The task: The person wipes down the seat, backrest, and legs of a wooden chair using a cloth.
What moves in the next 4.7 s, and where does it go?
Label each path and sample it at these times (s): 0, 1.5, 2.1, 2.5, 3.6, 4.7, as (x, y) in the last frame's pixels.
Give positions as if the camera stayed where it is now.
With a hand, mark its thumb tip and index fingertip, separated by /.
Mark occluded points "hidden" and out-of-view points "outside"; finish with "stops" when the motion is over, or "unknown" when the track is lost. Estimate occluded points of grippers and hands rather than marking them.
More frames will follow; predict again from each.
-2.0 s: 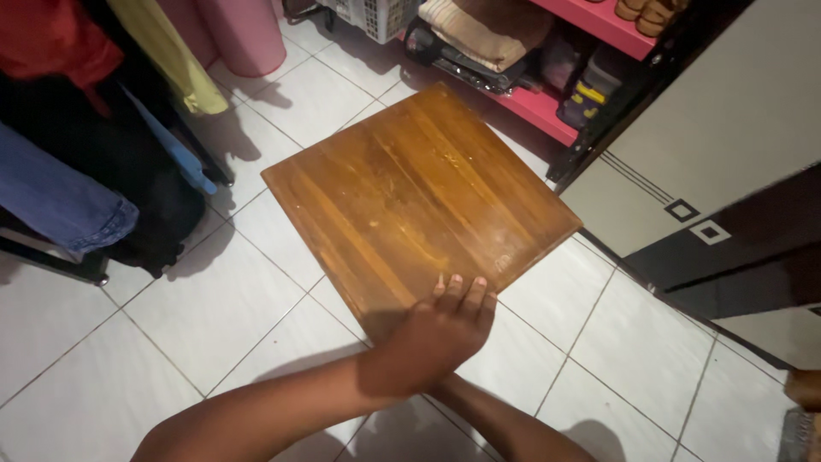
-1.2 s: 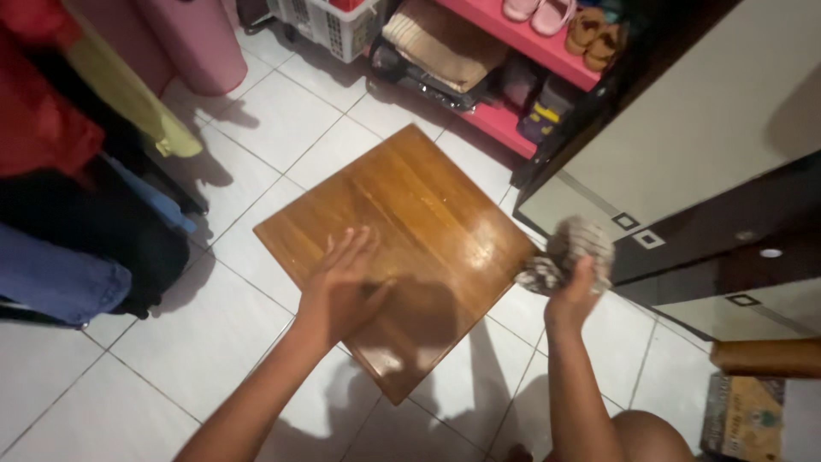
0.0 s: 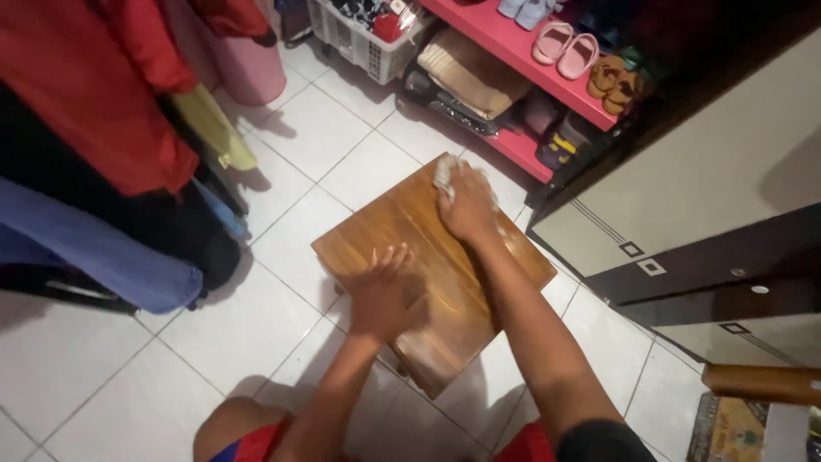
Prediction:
checkered wiping cloth: (455, 180) (442, 327) (490, 220) (421, 310) (396, 255) (361, 227)
left hand: (427, 294)/(411, 251) (408, 272)/(393, 235) (405, 290)/(384, 234) (363, 274)/(370, 225) (386, 275)/(343, 237) (387, 288)/(333, 254)
right hand: (441, 190)/(456, 159) (424, 339)/(421, 332) (479, 233)/(488, 203) (415, 335)/(404, 302) (388, 290)/(374, 251) (351, 242)/(343, 217)

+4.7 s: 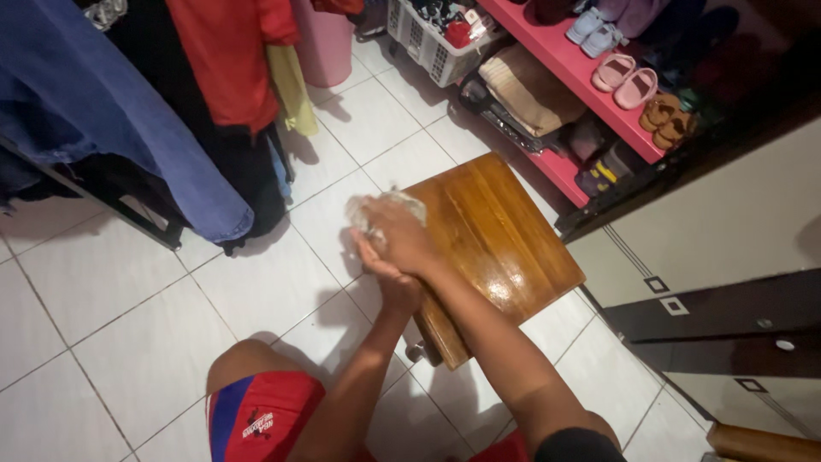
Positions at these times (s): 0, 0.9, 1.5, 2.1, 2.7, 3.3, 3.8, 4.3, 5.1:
small square-topped wooden stool: (472, 252) (472, 252) (472, 252) (472, 252) (472, 252) (472, 252) (472, 252) (472, 252) (464, 235)
checkered wiping cloth: (386, 216) (508, 247) (506, 257) (541, 219) (403, 233) (446, 152) (512, 195) (458, 290) (530, 299)
left hand: (406, 279)/(356, 238) (434, 249)/(399, 217) (425, 249)/(398, 216) (430, 252)/(399, 218) (415, 268)/(355, 243) (420, 259)/(393, 215) (420, 253)/(392, 209) (424, 243)/(404, 210) (422, 181)/(396, 179)
right hand: (375, 229)/(370, 203) (500, 265)/(499, 230) (492, 274)/(492, 253) (524, 235)/(533, 205) (398, 271)/(384, 230) (433, 162)/(434, 142) (509, 217)/(513, 188) (449, 326)/(446, 290) (521, 280)/(518, 280)

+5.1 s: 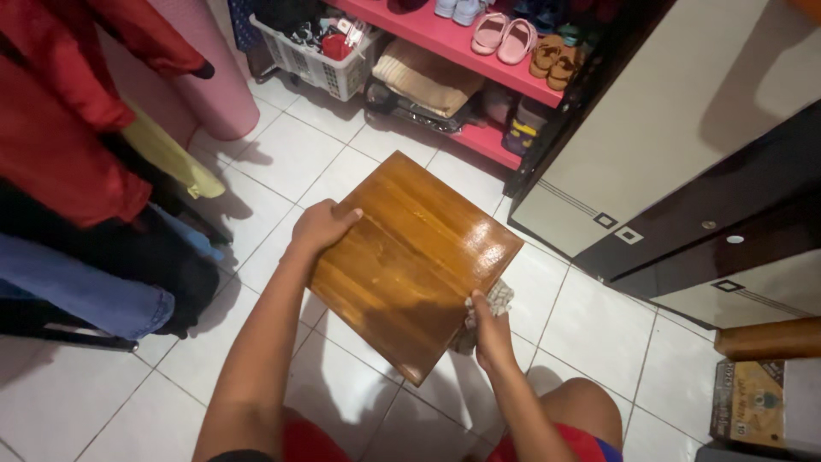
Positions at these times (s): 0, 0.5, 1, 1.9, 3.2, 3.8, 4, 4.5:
small square-topped wooden stool: (407, 261) (398, 289) (480, 371) hidden hidden hidden hidden hidden
checkered wiping cloth: (488, 308) (489, 324) (614, 424) hidden hidden hidden hidden hidden
left hand: (361, 213)/(338, 214) (331, 257)/(314, 258) (389, 323)/(391, 309) unknown
right hand: (475, 291)/(473, 292) (474, 315)/(470, 309) (596, 420)/(593, 411) unknown

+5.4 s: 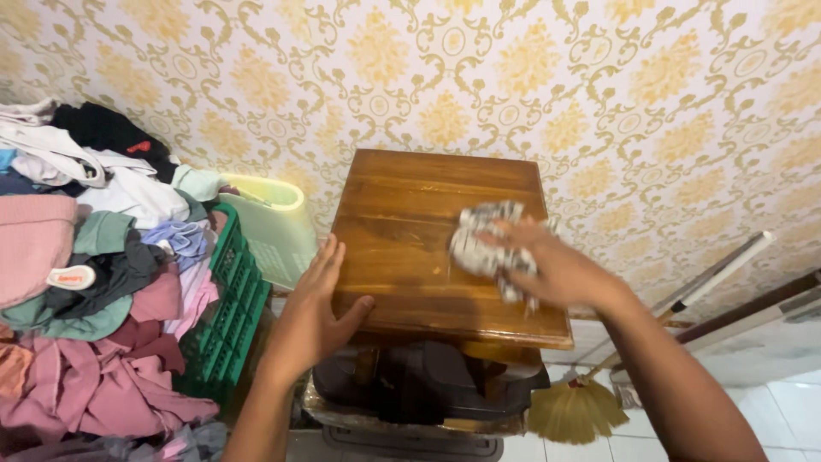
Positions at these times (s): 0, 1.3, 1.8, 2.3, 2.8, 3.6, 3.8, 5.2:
checkered wiping cloth: (495, 244) (471, 300) outside outside outside outside outside outside
left hand: (371, 300)/(337, 240) (380, 294)/(346, 244) (598, 424)/(577, 381) outside outside outside outside outside
right hand: (503, 276)/(472, 232) (481, 366)/(461, 310) outside outside outside outside outside outside

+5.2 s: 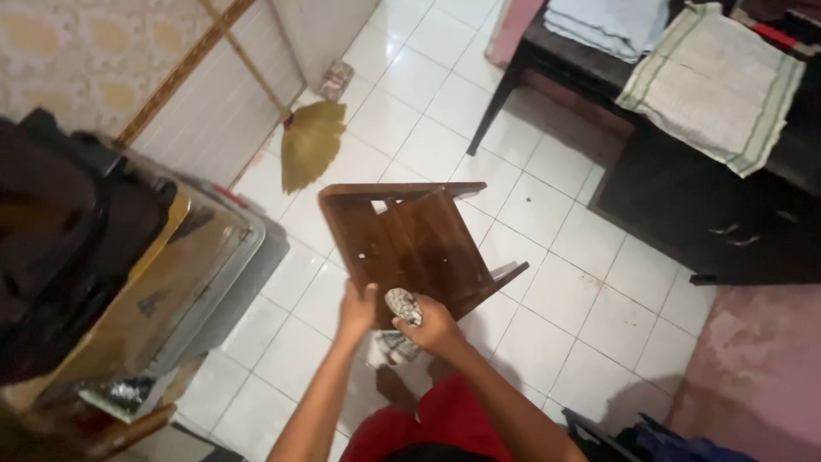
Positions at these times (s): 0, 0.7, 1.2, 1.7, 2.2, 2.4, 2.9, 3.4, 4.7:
checkered wiping cloth: (402, 318) (426, 291) (426, 270) (421, 268) (403, 305) (336, 342) (376, 328) (440, 292) (532, 236)
dark brown wooden chair: (417, 250) (354, 294) (368, 278) (373, 264) (375, 276) stops
left hand: (372, 282)/(361, 274) (245, 358)/(242, 358) (278, 343)/(276, 340) (279, 311)/(281, 307) (269, 325)/(269, 312) (273, 333)/(263, 321) (318, 335)/(308, 320) (366, 333)/(356, 315) (440, 316)/(425, 287)
right hand: (396, 324)/(402, 302) (425, 298)/(427, 291) (423, 285)/(421, 264) (421, 275)/(421, 260) (386, 319)/(387, 306) (320, 360)/(317, 351) (368, 345)/(366, 331) (444, 292)/(448, 288) (526, 244)/(533, 234)

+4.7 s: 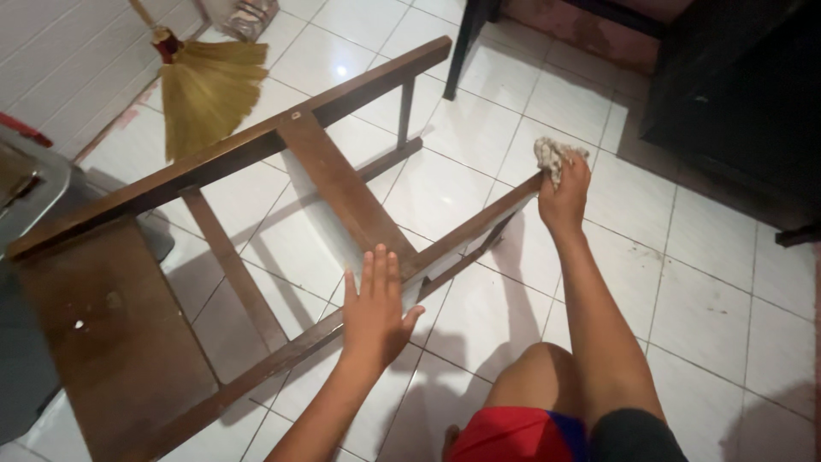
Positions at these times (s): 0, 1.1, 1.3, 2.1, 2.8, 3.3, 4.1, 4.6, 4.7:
checkered wiping cloth: (555, 158) (311, 144) (299, 128) (388, 242) (224, 155) (112, 377) (93, 447) (8, 317) (31, 296)
left hand: (419, 306)/(387, 252) (392, 316)/(363, 272) (371, 307)/(359, 268) (406, 341)/(373, 277) (97, 400)/(32, 376) (24, 435)/(18, 390) outside outside outside
right hand: (546, 174)/(557, 153) (305, 160)/(295, 125) (287, 135)/(283, 103) (403, 271)/(378, 233) (228, 151)/(213, 137) (117, 403)/(63, 391) outside outside (7, 298)/outside

